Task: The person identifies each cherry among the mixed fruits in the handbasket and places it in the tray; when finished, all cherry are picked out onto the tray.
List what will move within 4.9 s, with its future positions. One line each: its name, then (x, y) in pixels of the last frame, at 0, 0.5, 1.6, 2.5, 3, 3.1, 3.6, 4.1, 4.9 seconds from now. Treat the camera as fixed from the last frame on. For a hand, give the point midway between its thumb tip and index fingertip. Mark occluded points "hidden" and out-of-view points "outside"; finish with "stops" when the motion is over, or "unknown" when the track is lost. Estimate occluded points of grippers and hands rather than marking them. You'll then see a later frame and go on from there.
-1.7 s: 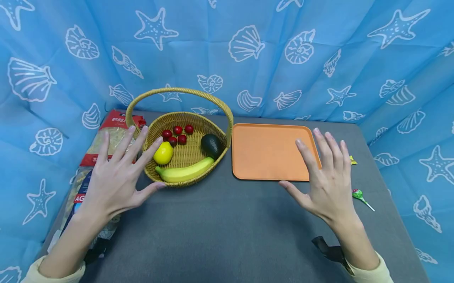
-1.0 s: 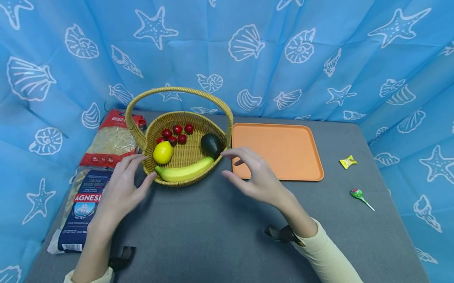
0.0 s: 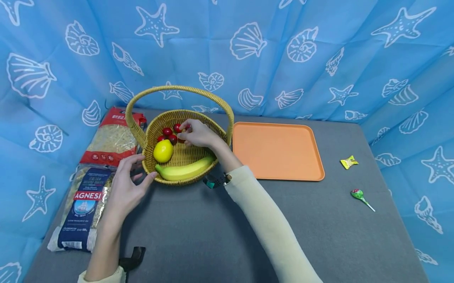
red cherry: (182, 139) (182, 138) (184, 142) (251, 134) (244, 135) stops
right hand: (183, 133) (182, 134) (187, 142) (252, 134) (246, 136) (245, 135) (245, 134) (246, 131) (209, 148)

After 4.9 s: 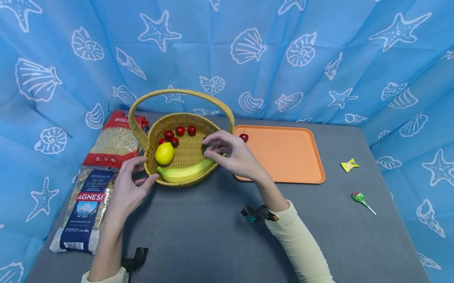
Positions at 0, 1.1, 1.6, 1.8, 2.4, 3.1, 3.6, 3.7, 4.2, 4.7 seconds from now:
red cherry: (175, 142) (175, 142) (174, 141) (175, 139) (188, 141) (251, 133) (262, 136) stops
right hand: (210, 150) (177, 139) (177, 142) (178, 140) (191, 143) (254, 136) (264, 137) (264, 137) (263, 136) (263, 134)

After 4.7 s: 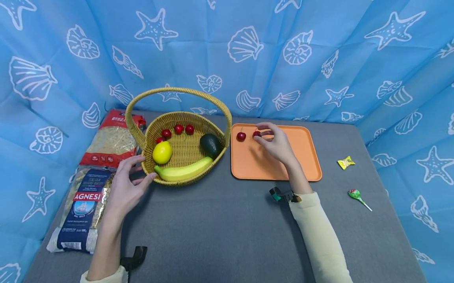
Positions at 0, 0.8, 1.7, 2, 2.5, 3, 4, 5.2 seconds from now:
red cherry: (189, 130) (189, 130) (189, 130) (183, 130) (178, 135) (179, 134) (206, 143) (273, 135)
right hand: (260, 132) (220, 148) (183, 124) (181, 131) (179, 136) (178, 135) (210, 146) (277, 135)

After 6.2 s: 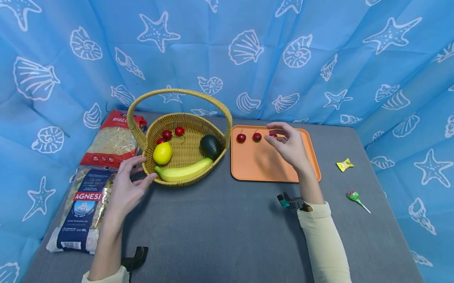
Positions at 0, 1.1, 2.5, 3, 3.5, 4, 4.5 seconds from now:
red cherry: (179, 131) (179, 131) (177, 131) (176, 131) (203, 139) (240, 140) (244, 153)
right hand: (270, 131) (183, 129) (178, 132) (175, 130) (205, 142) (242, 141) (246, 155)

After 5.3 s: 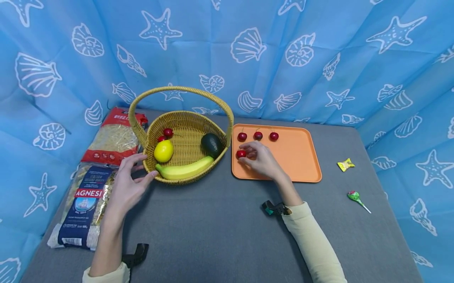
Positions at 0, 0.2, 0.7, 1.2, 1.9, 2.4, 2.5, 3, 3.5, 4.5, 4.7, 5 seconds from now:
red cherry: (168, 133) (168, 133) (168, 133) (168, 133) (168, 133) (168, 132) (168, 132) (176, 123) (202, 139) (258, 153) stops
right hand: (244, 155) (246, 153) (240, 149) (200, 140) (170, 128) (170, 130) (171, 130) (177, 122) (204, 141) (260, 155) stops

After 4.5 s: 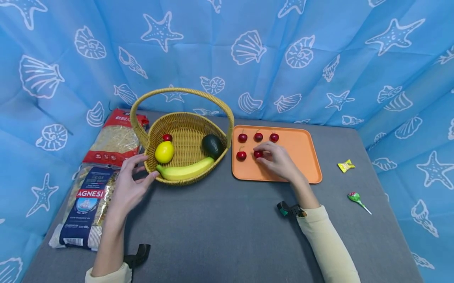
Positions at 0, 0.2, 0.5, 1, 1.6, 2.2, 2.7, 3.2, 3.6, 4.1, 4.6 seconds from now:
red cherry: (167, 138) (167, 138) (167, 138) (167, 138) (167, 138) (167, 138) (166, 137) (175, 125) (192, 136) (269, 141) (275, 152)
right hand: (260, 156) (259, 156) (260, 155) (253, 149) (200, 147) (176, 132) (169, 134) (176, 125) (196, 139) (269, 141) (278, 151)

